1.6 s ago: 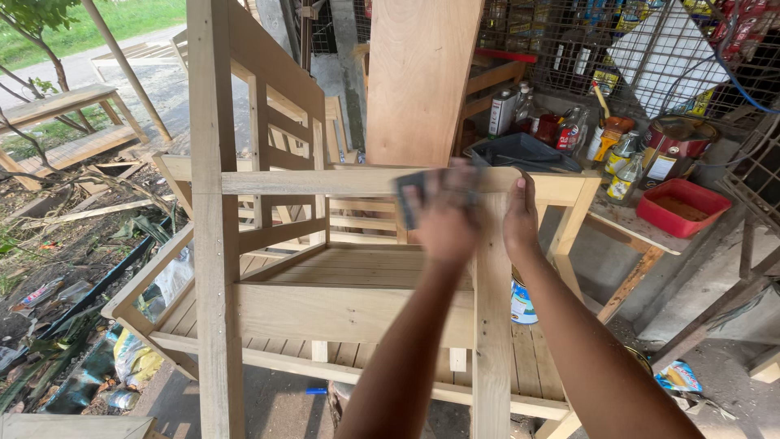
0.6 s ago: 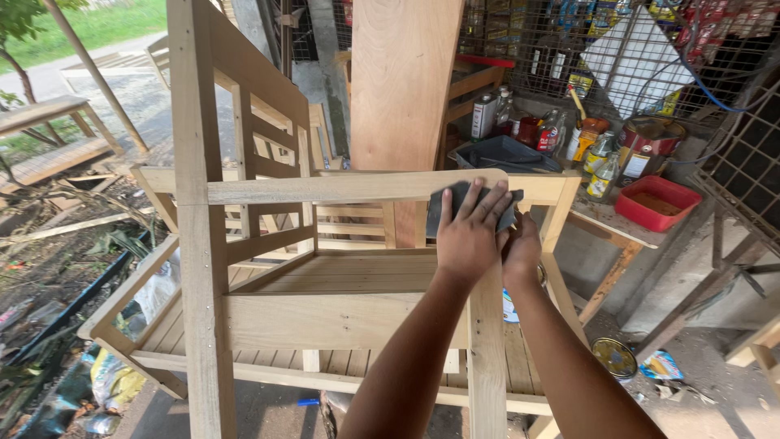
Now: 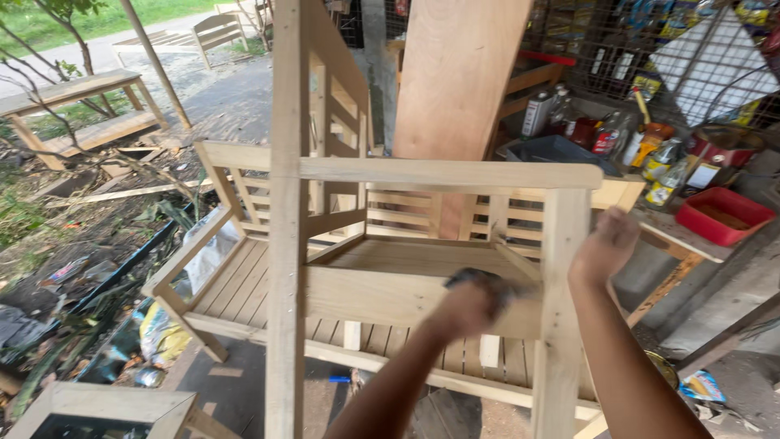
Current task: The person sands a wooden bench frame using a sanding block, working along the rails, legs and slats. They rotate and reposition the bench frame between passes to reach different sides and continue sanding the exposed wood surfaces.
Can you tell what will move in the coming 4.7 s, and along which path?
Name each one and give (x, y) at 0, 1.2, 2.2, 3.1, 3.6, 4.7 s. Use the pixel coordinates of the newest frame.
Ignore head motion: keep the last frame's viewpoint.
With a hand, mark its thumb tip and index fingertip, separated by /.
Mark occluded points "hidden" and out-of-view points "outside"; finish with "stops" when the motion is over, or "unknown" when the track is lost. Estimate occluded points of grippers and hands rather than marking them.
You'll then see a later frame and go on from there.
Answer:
dark gray sandpaper: (483, 289) (304, 285) (300, 207) (317, 54) (323, 8) (323, 33)
left hand: (500, 303)/(524, 287) (315, 287)/(309, 262) (324, 215)/(319, 184) (329, 64)/(331, 37) (329, 20)/outside (333, 29)/(323, 3)
right hand: (617, 208)/(617, 200) (355, 264)/(368, 274) (349, 168)/(364, 174) (338, 156)/(343, 152) (317, 157)/(335, 96) (334, 121)/(339, 90)

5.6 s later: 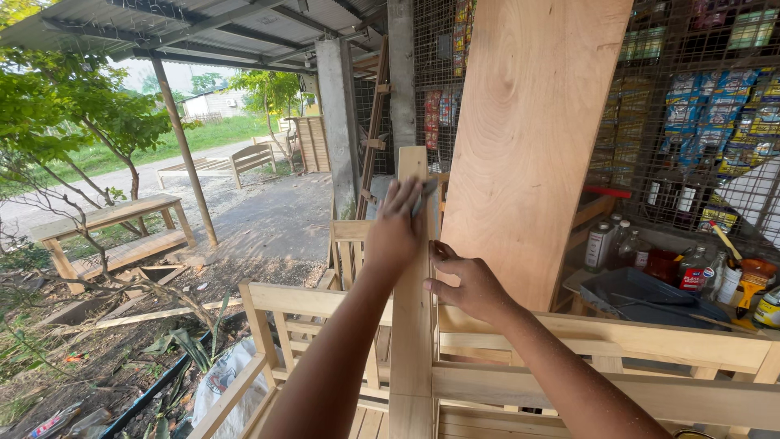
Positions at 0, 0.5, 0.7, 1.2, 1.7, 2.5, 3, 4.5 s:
dark gray sandpaper: (412, 196) (415, 182) (420, 187) (412, 188) (416, 192) (416, 223) (417, 202) (411, 272)
left hand: (421, 201)/(421, 176) (423, 197)/(425, 172) (427, 200)/(427, 172) (426, 201)/(426, 172) (426, 207)/(430, 177) (421, 243)/(428, 214) (427, 219)/(432, 193) (432, 283)/(436, 249)
right hand: (427, 284)/(430, 258) (429, 287)/(428, 254) (431, 285)/(432, 250) (405, 282)/(441, 207) (404, 335)/(435, 257) (396, 339)/(430, 261) (395, 347)/(426, 265) (436, 391)/(446, 294)

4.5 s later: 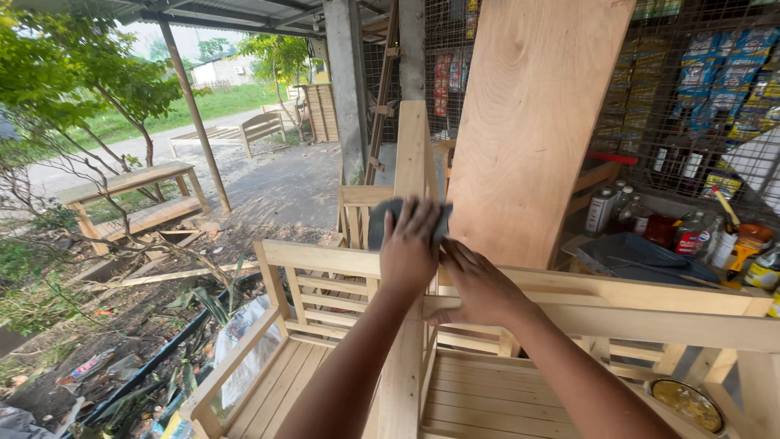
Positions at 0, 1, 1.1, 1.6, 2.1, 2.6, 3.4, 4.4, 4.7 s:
dark gray sandpaper: (409, 223) (404, 209) (407, 175) (400, 159) (398, 166) (395, 174) (401, 222) (391, 237) (392, 262)
left hand: (428, 233)/(433, 202) (425, 206)/(430, 182) (424, 182)/(427, 157) (414, 178)/(412, 154) (420, 176)/(417, 151) (407, 182)/(405, 150) (407, 235)/(400, 205) (412, 253)/(418, 223) (415, 282)/(431, 252)
right hand: (428, 326)/(441, 244) (424, 325)/(411, 277) (423, 322)/(412, 277) (422, 323)/(410, 273) (426, 327)/(413, 277) (430, 325)/(419, 283) (439, 291)/(460, 307) (460, 310)/(472, 289) (452, 304)/(474, 295)

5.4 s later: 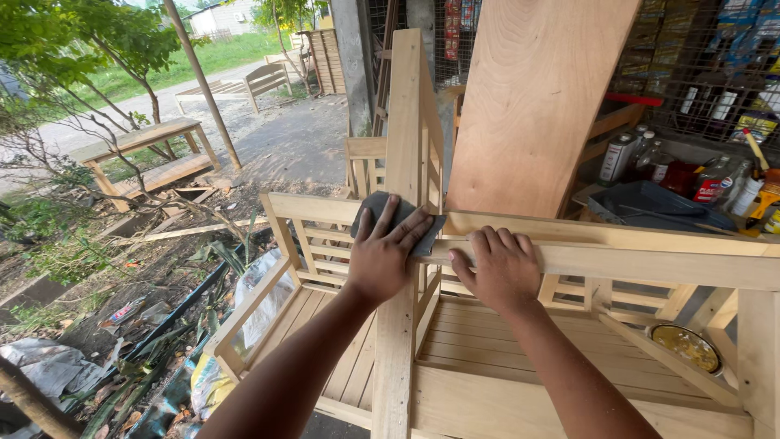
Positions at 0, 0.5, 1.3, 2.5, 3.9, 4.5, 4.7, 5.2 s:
dark gray sandpaper: (396, 223) (394, 200) (391, 313) (401, 293) (393, 198) (400, 131) (409, 178) (405, 185)
left hand: (416, 234)/(432, 203) (419, 223)/(439, 197) (403, 331)/(404, 293) (424, 301)/(426, 258) (410, 204)/(410, 170) (410, 157)/(413, 125) (419, 200)/(418, 169) (421, 205)/(425, 173)
right hand: (453, 252)/(475, 242) (453, 253)/(474, 243) (449, 254)/(467, 234) (465, 293)/(479, 235) (447, 222)/(464, 242) (445, 224)/(461, 241) (447, 225)/(463, 243) (449, 218)/(457, 223)

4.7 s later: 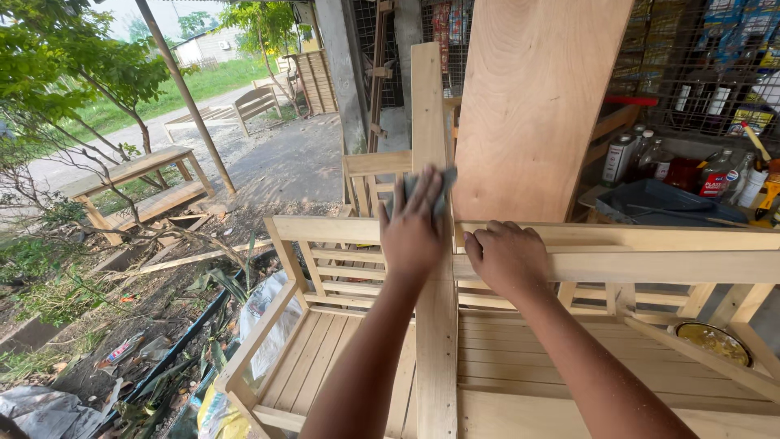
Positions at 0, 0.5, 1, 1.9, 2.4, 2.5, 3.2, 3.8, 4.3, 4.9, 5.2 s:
dark gray sandpaper: (425, 191) (423, 199) (435, 398) (461, 349) (458, 293) (460, 304) (454, 296) (443, 352) (459, 351) (504, 413) (460, 373)
left hand: (437, 213)/(434, 182) (441, 218)/(442, 185) (448, 418)/(453, 387) (430, 322)/(433, 335) (428, 323)/(434, 341) (427, 321)/(435, 337) (429, 320)/(436, 339) (428, 321)/(440, 331) (426, 316)/(439, 338) (433, 316)/(439, 330) (433, 315)/(441, 332)
right hand: (469, 237)/(486, 255) (472, 230)/(479, 234) (491, 388)/(475, 323) (460, 329)/(467, 305) (454, 310)/(460, 287) (455, 318)/(465, 291) (449, 317)/(467, 285) (443, 356)/(454, 318) (443, 382)/(452, 343) (506, 373)/(513, 377) (454, 381)/(466, 359)

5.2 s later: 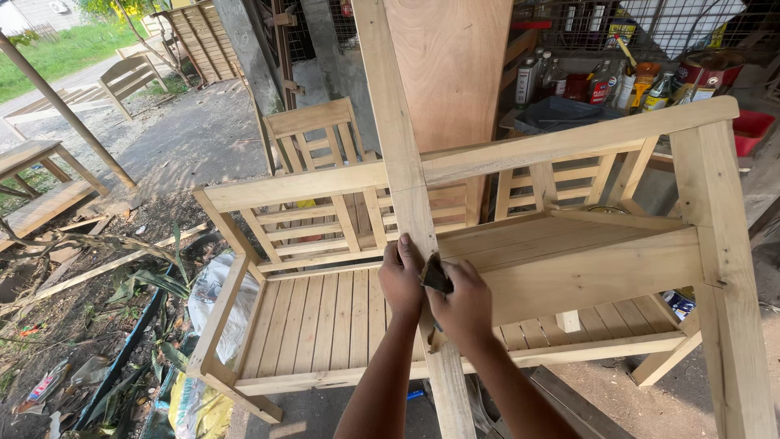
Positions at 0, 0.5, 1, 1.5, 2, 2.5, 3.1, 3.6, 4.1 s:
dark gray sandpaper: (436, 279) (445, 299) (459, 327) (456, 321) (452, 292) (458, 302) (467, 345) (456, 309) (467, 337)
left hand: (403, 236)/(411, 253) (403, 236)/(411, 247) (402, 238)/(409, 250) (402, 236)/(409, 250) (403, 237)/(403, 238) (416, 250)/(399, 235) (420, 269)/(402, 250) (416, 276)/(398, 255) (424, 274)/(404, 254)
right hand: (433, 288)/(439, 266) (450, 309)/(462, 269) (432, 314)/(444, 280) (434, 312)/(445, 280) (426, 289)/(438, 257) (427, 289)/(440, 254) (444, 338)/(448, 304) (428, 301)/(438, 268) (443, 328)/(453, 295)

